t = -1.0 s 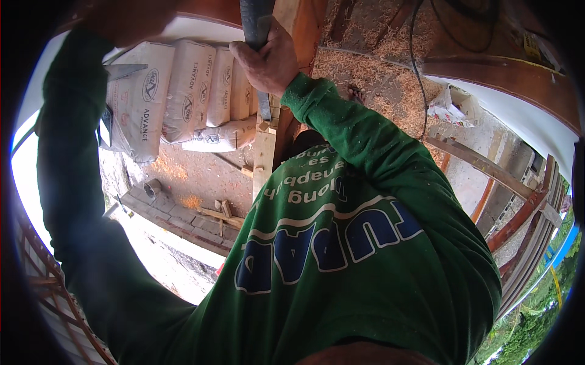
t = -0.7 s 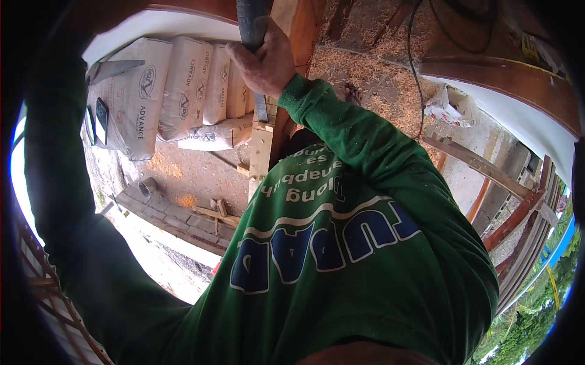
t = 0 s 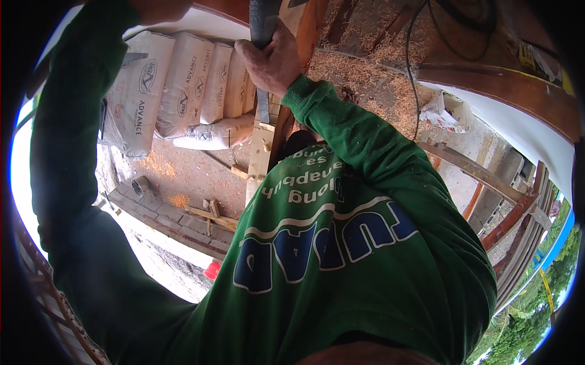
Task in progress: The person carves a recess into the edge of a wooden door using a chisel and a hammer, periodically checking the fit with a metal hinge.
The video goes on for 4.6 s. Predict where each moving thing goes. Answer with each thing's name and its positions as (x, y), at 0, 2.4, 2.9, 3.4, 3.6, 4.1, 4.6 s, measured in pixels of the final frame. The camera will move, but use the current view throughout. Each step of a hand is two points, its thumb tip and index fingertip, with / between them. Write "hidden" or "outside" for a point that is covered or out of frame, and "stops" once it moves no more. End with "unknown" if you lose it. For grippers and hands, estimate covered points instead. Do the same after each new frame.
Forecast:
chisel with black and yellow handle: (262, 50) (270, 36) (264, 58) (266, 47) (280, 44) (276, 49) (274, 50)
claw hammer with wooden handle: hidden hidden outside outside outside (184, 8) hidden
right hand: (242, 39)/(256, 33) (241, 27)/(255, 12) (245, 47)/(258, 30) (241, 41)/(254, 24) (256, 32)/(273, 24) (251, 40)/(266, 26) (250, 37)/(270, 29)

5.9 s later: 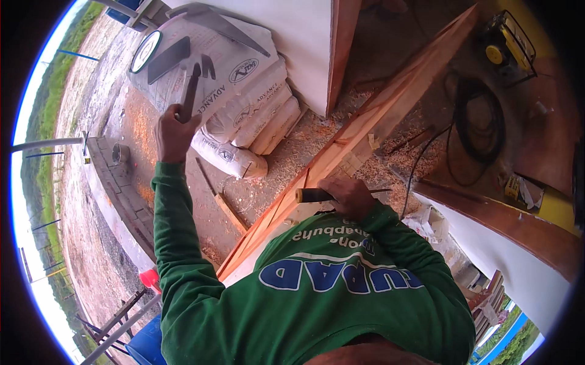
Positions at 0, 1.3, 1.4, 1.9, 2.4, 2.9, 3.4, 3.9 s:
chisel with black and yellow handle: (331, 193) (346, 189) (344, 189) (341, 190) (319, 175) (275, 181) (292, 197) (303, 184)
claw hammer with wooden handle: (190, 96) (173, 86) stops
left hand: (198, 113)/(187, 109) (168, 72)/(163, 37) (171, 68)/(169, 33) (168, 48)/(163, 21) (297, 212)/(289, 190) (266, 198)/(268, 204) (265, 217)/(269, 200) (279, 209)/(285, 203)
right hand: (328, 199)/(321, 184) (347, 192)/(344, 180) (346, 193)/(343, 179) (337, 194)/(338, 180) (304, 200)/(306, 177) (326, 209)/(330, 191) (275, 201)/(276, 197) (270, 183)/(283, 186)

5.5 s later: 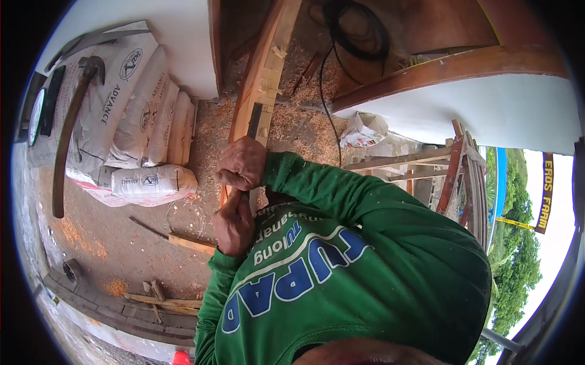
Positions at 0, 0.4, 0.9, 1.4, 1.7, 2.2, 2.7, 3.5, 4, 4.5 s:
chisel with black and yellow handle: (247, 151) (247, 135) (244, 113) (246, 115) (249, 119) (243, 117) (245, 119) (247, 122) (247, 127) (248, 128)
left hand: (241, 186)/(239, 171) (240, 175)/(239, 160) (238, 153)/(236, 136) (239, 163)/(238, 147) (242, 166)/(239, 149) (232, 157)/(231, 138) (235, 163)/(233, 145) (238, 165)/(235, 146) (238, 170)/(234, 151) (239, 171)/(237, 152)
right hand: (217, 166)/(231, 163) (214, 151)/(229, 150) (208, 122)/(228, 124) (213, 132)/(231, 132) (214, 130)/(233, 131) (206, 124)/(224, 124) (209, 129)/(230, 128) (210, 128)/(232, 129) (209, 139)/(229, 137) (215, 136)/(231, 135)

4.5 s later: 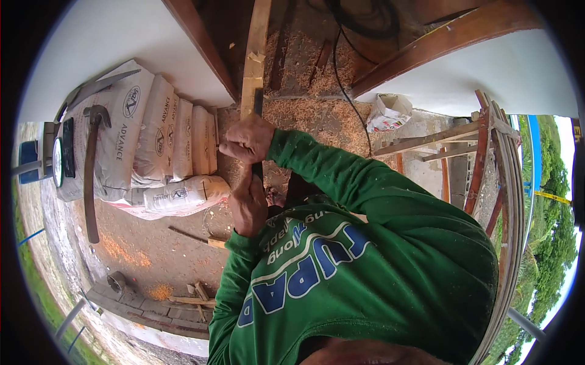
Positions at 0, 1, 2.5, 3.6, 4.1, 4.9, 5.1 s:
chisel with black and yellow handle: (257, 132) (252, 161) (254, 147) (250, 114) (250, 113) (254, 118) (256, 144)
left hand: (254, 175)/(252, 156) (253, 204)/(258, 210) (251, 183)/(253, 183) (250, 167)/(255, 167) (252, 171)/(256, 170) (251, 172)/(255, 169) (251, 195)/(256, 195)
right hand: (225, 146)/(242, 142) (229, 202)/(242, 191) (225, 177)/(242, 170) (223, 150)/(240, 147) (220, 142)/(240, 138) (223, 152)/(243, 149) (227, 177)/(246, 172)

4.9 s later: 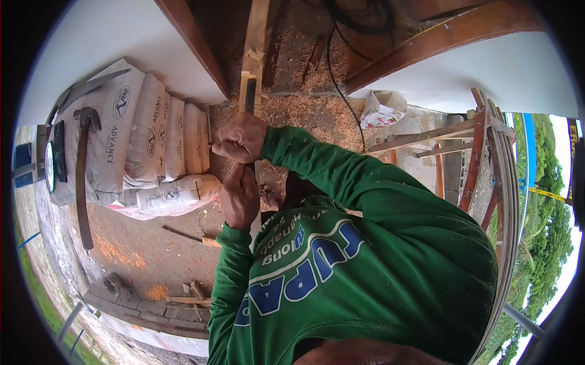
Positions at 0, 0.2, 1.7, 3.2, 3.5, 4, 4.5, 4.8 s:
chisel with black and yellow handle: (249, 119) (250, 145) (257, 160) (199, 271) (226, 298) (264, 225) (309, 126) (314, 114)
left hand: (246, 173)/(250, 170) (246, 197)/(251, 197) (252, 207)/(254, 198) (219, 269)/(209, 280) (239, 264)/(232, 280) (279, 207)/(266, 206) (311, 108)/(313, 106) (315, 94)/(313, 93)
right hand: (218, 154)/(237, 151) (222, 179)/(241, 174) (226, 175)/(245, 171) (228, 91)/(223, 85) (250, 81)/(228, 72) (250, 77)/(220, 90) (270, 95)/(251, 119) (261, 97)/(239, 121)

